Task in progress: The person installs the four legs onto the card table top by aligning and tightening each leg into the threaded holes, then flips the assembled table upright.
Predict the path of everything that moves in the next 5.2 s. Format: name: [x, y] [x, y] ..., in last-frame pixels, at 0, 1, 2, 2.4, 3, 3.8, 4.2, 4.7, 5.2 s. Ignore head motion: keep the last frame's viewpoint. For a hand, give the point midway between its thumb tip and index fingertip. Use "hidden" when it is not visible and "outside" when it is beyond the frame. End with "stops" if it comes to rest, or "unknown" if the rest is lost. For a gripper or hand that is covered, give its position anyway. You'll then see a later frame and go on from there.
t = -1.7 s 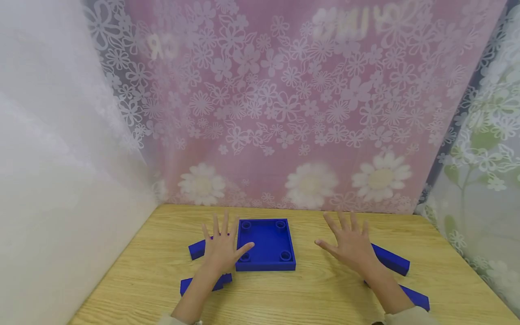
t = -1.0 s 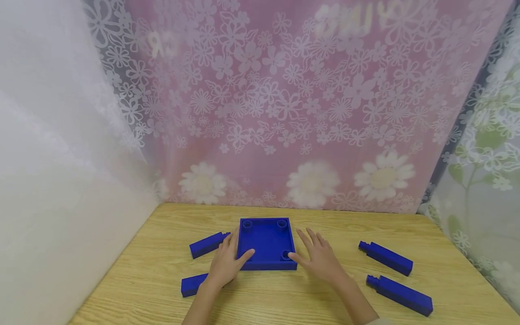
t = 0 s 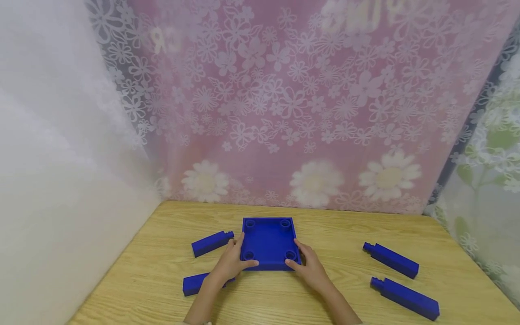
blue square table top: [270, 243] [283, 248] [293, 255] [292, 255] [296, 258] [301, 262] stops
left hand: [257, 245] [269, 252] [279, 257] [279, 258] [281, 261] [285, 266] [283, 262] [235, 262] [215, 280]
right hand: [295, 248] [309, 254] [320, 262] [320, 262] [323, 265] [328, 272] stops

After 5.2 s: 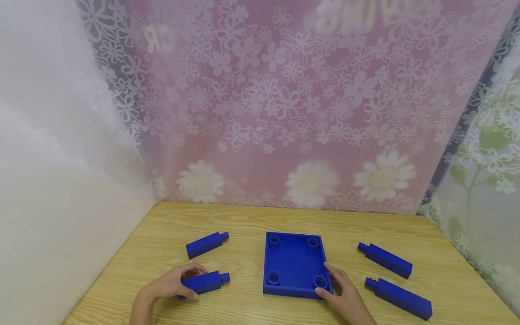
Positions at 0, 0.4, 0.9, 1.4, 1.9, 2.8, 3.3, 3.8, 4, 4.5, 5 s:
blue table leg: [202, 283] [203, 282] [203, 279] [210, 268] [225, 262] [242, 241] [248, 232] [253, 229] [254, 228] [257, 226] [260, 224]
left hand: [209, 282] [208, 281] [209, 277] [215, 265] [230, 258] [246, 238] [252, 229] [257, 225] [258, 223] [260, 218] [265, 215]

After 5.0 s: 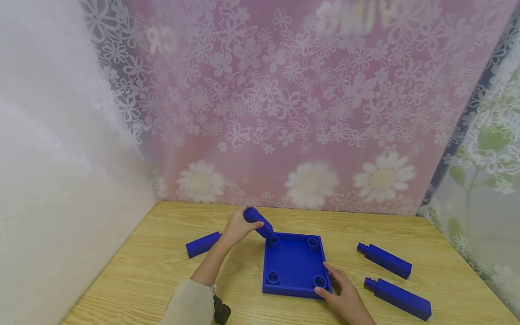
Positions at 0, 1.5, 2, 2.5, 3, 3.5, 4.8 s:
blue table leg: [260, 224] [273, 226] stops
left hand: [265, 215] [283, 209] [285, 209] [286, 208] [288, 209] [283, 208] [282, 209]

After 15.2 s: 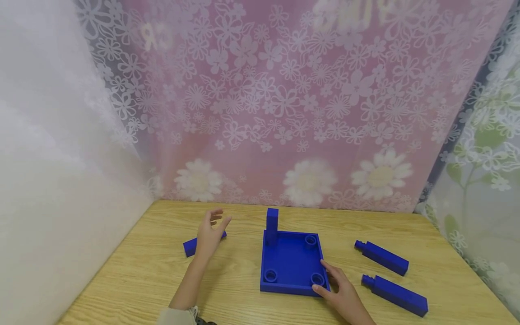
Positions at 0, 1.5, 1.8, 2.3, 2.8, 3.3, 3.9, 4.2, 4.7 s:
blue table leg: [195, 246] [203, 242] [203, 243] [207, 240] [215, 236] [230, 239] [242, 242] [247, 243] [257, 240]
left hand: [233, 213] [205, 242] [206, 242] [208, 240] [216, 236] [230, 237] [242, 240] [245, 241] [256, 238]

